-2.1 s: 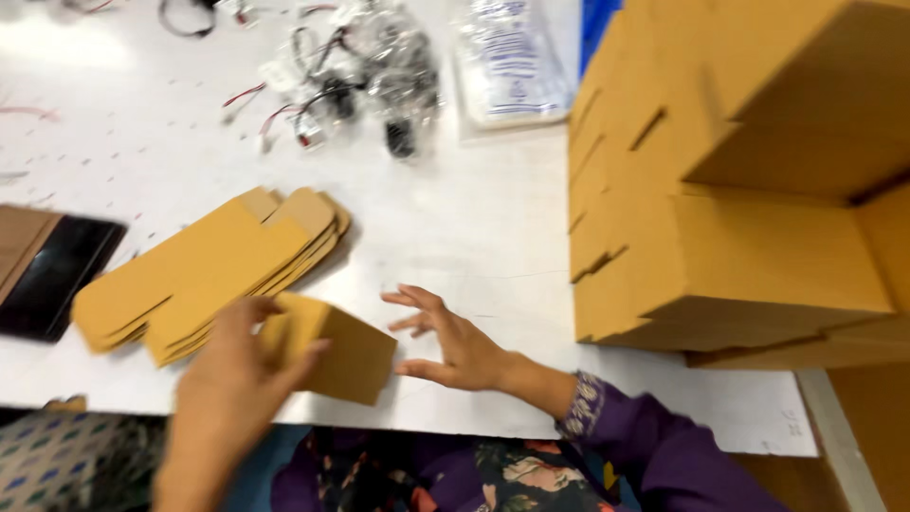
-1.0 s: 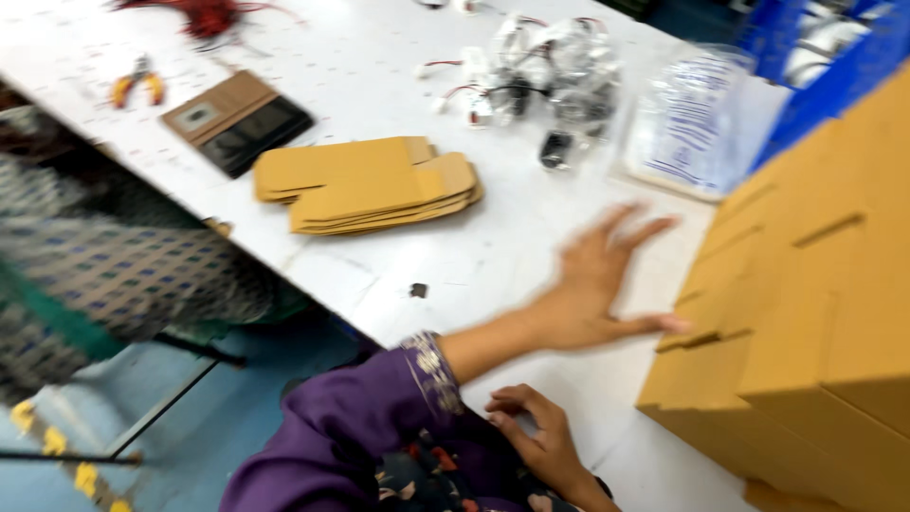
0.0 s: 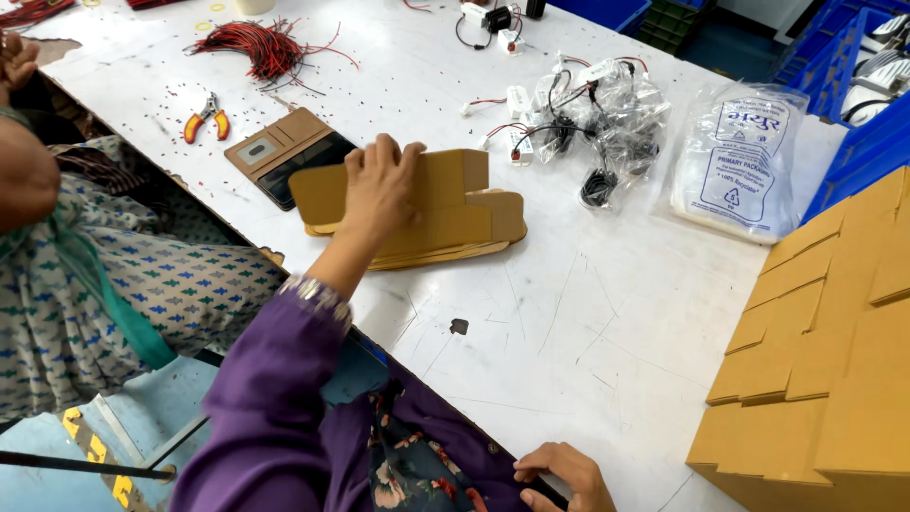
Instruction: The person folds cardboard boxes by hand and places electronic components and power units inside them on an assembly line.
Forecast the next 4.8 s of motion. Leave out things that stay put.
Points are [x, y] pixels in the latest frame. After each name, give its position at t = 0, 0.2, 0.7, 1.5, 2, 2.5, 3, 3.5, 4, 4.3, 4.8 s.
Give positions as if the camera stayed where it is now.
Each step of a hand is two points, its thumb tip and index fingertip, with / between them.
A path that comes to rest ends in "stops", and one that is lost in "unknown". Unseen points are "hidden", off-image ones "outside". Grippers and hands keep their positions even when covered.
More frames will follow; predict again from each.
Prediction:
brown folding cardboard box: [409, 202] [417, 242] [509, 362] [494, 357] [500, 333] [511, 351] [518, 365] [525, 384] [501, 345] [515, 367] [500, 388]
left hand: [410, 218]/[417, 153] [413, 225]/[424, 206] [475, 332]/[476, 313] [463, 364]/[462, 350] [464, 356]/[455, 323] [509, 389]/[471, 323] [500, 382]/[480, 366] [481, 387]/[475, 371] [514, 378]/[470, 291] [534, 402]/[512, 315] [472, 411]/[460, 302]
right hand: [525, 489]/[525, 469] [540, 460]/[534, 456] [558, 328]/[551, 307] [542, 335]/[546, 287] [569, 335]/[545, 317] [555, 328]/[524, 310] [519, 389]/[517, 319] [508, 387]/[502, 309] [516, 359]/[541, 298] [529, 382]/[575, 298] [507, 411]/[541, 361]

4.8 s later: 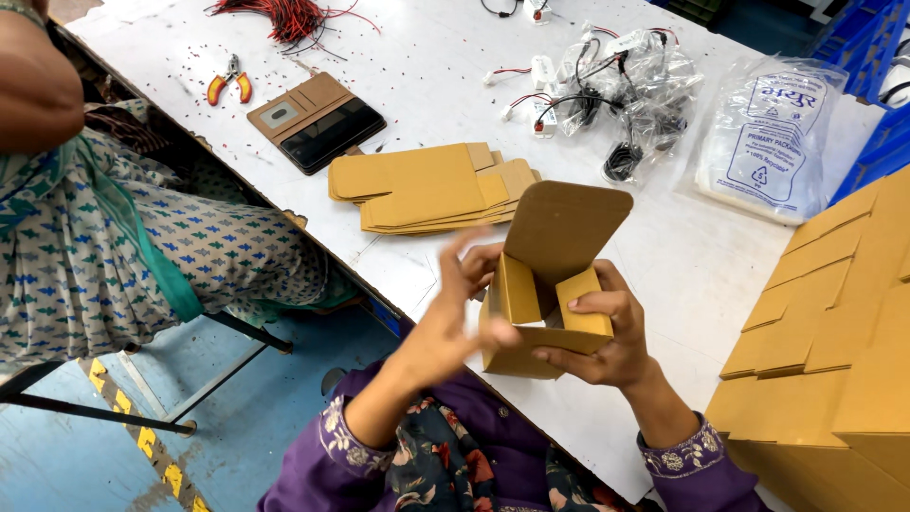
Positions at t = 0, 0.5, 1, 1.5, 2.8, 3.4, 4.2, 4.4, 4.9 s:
brown folding cardboard box: [547, 306] [540, 320] [528, 312] [515, 344] [493, 408] [501, 407] [493, 402] [492, 408] [492, 426]
left hand: [514, 334]/[500, 240] [540, 367]/[511, 328] [523, 319]/[519, 282] [499, 305]/[507, 279] [488, 334]/[467, 325] [506, 376]/[501, 324] [471, 290]/[481, 230] [507, 319]/[515, 267] [507, 342]/[519, 294]
right hand: [536, 352]/[573, 304] [525, 357]/[603, 281] [524, 354]/[558, 272] [513, 359]/[548, 270] [490, 392]/[494, 303] [497, 394]/[514, 302] [501, 410]/[502, 306] [501, 408]/[504, 303] [489, 412]/[493, 311]

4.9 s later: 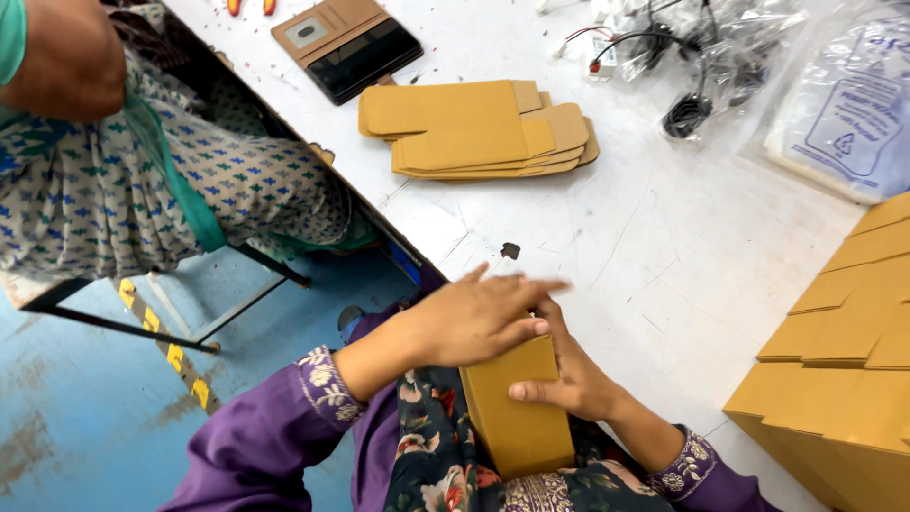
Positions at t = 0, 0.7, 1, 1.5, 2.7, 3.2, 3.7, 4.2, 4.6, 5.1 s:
brown folding cardboard box: [518, 401] [546, 243] [563, 216] [564, 217] [569, 221] [560, 213] [572, 219] [573, 221] [572, 219] [558, 217]
bagged black component with wired white power unit: [687, 115] [687, 115] [687, 115] [669, 208] [669, 225] [567, 210] [580, 228] [575, 228] [579, 227] [563, 223]
left hand: [546, 318]/[564, 268] [558, 283]/[518, 210] [571, 264]/[528, 201] [566, 266]/[532, 204] stops
right hand: [517, 386]/[532, 281] [614, 249]/[614, 225] [711, 131]/[739, 113] [651, 174]/[679, 186] [718, 241]/[732, 243] [580, 201]/[594, 200] [681, 250]/[693, 224] [553, 311]/[592, 278] [787, 251]/[861, 238] [579, 201]/[574, 193]

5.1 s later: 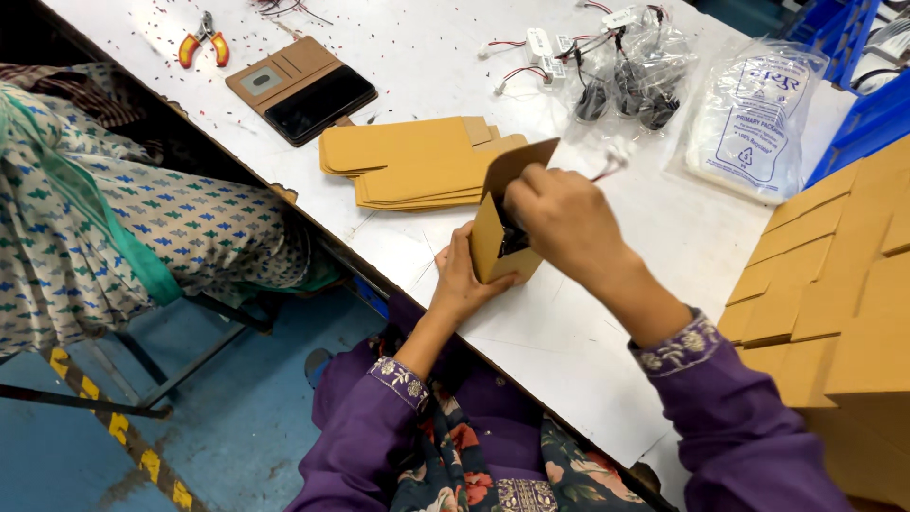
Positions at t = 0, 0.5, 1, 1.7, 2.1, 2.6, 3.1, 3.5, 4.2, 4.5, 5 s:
brown folding cardboard box: [506, 232] [523, 240] [508, 241] [515, 241] [503, 250] [522, 248] [507, 253] [516, 252] [508, 257] [506, 252] [508, 261]
bagged black component with wired white power unit: [512, 236] [529, 243] [519, 245] [525, 239] [517, 248] [520, 252] [520, 252] [520, 252] [520, 252] hidden hidden
left hand: [519, 282]/[482, 225] [522, 288]/[488, 228] [519, 287]/[485, 226] [519, 288]/[485, 227] [505, 272]/[472, 205] [506, 229]/[506, 211] [550, 235]/[537, 222] [529, 268]/[516, 261] [506, 253]/[499, 203] [500, 255]/[498, 208] [502, 292]/[499, 247]
right hand: [524, 214]/[519, 207] [576, 221]/[574, 209] [522, 227]/[526, 215] [565, 222]/[563, 209] [541, 234]/[523, 235] [569, 235]/[602, 172] [508, 283]/[558, 226] [511, 279]/[541, 240] [520, 285]/[562, 219] [537, 248]/[552, 200] [536, 287]/[527, 242]

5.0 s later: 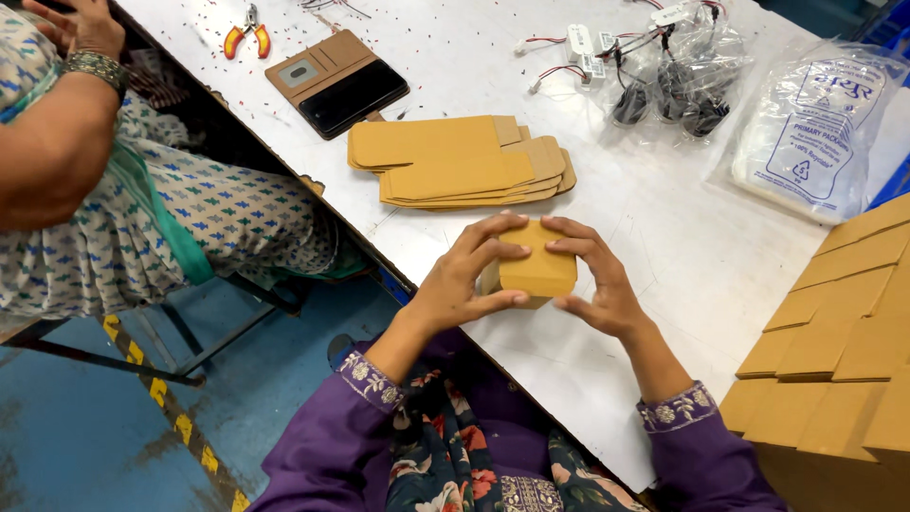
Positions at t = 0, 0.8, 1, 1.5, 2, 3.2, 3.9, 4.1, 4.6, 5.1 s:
brown folding cardboard box: [533, 263] [530, 268] [532, 267] [508, 278] [669, 260] hidden outside hidden hidden hidden
brown folding cardboard box: [452, 158] [452, 158] [452, 158] [452, 158] [452, 158] [467, 144] [465, 125] [551, 141] [582, 225] [569, 256]
left hand: [522, 297]/[522, 252] [525, 297]/[530, 271] [530, 304]/[530, 279] [518, 308]/[523, 237] [639, 203]/[669, 207] [465, 173]/[449, 134] [463, 113]/[452, 79] [495, 132]/[484, 123] [549, 248]/[518, 202] [522, 269]/[516, 257]
right hand: [556, 294]/[551, 247] [539, 292]/[542, 270] [541, 294]/[544, 280] [539, 312]/[541, 298] outside [515, 329]/[512, 292] [512, 347]/[506, 290] [559, 264]/[585, 219] [617, 223]/[606, 195] [563, 281]/[572, 219]

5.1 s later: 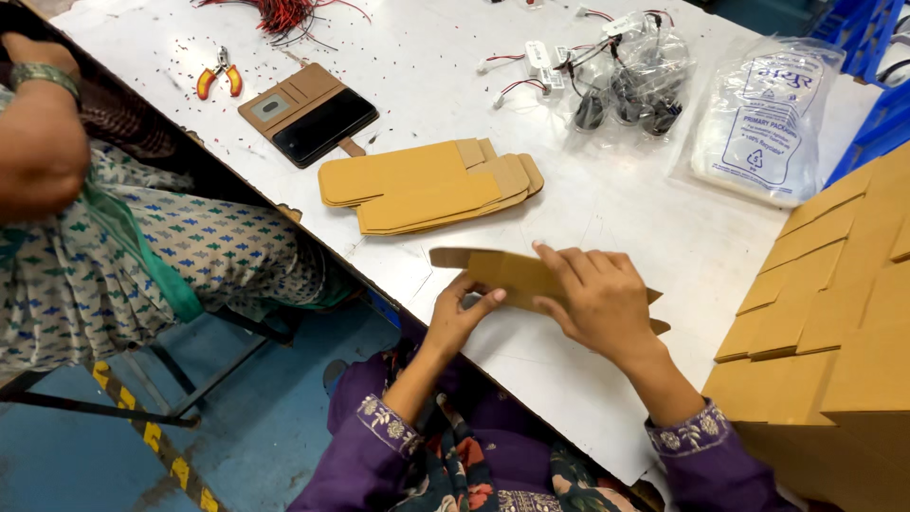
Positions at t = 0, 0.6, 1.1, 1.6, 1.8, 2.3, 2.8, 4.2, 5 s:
brown folding cardboard box: [540, 282] [539, 262] [565, 275] [566, 287] [567, 285] [553, 308] [545, 313] [540, 361] [539, 391]
left hand: [501, 294]/[496, 281] [475, 305]/[448, 257] [541, 326]/[521, 247] [544, 344]/[532, 287] [541, 343]/[536, 285] [545, 345]/[537, 252] [538, 358]/[548, 268] [528, 331]/[529, 292] [510, 327]/[518, 309]
right hand: [540, 303]/[541, 245] [542, 316]/[567, 237] [566, 328]/[562, 293] [574, 326]/[625, 248] [571, 328]/[627, 253] [565, 341]/[612, 262] [555, 350]/[564, 303] [563, 324]/[552, 292] [542, 357]/[554, 296]

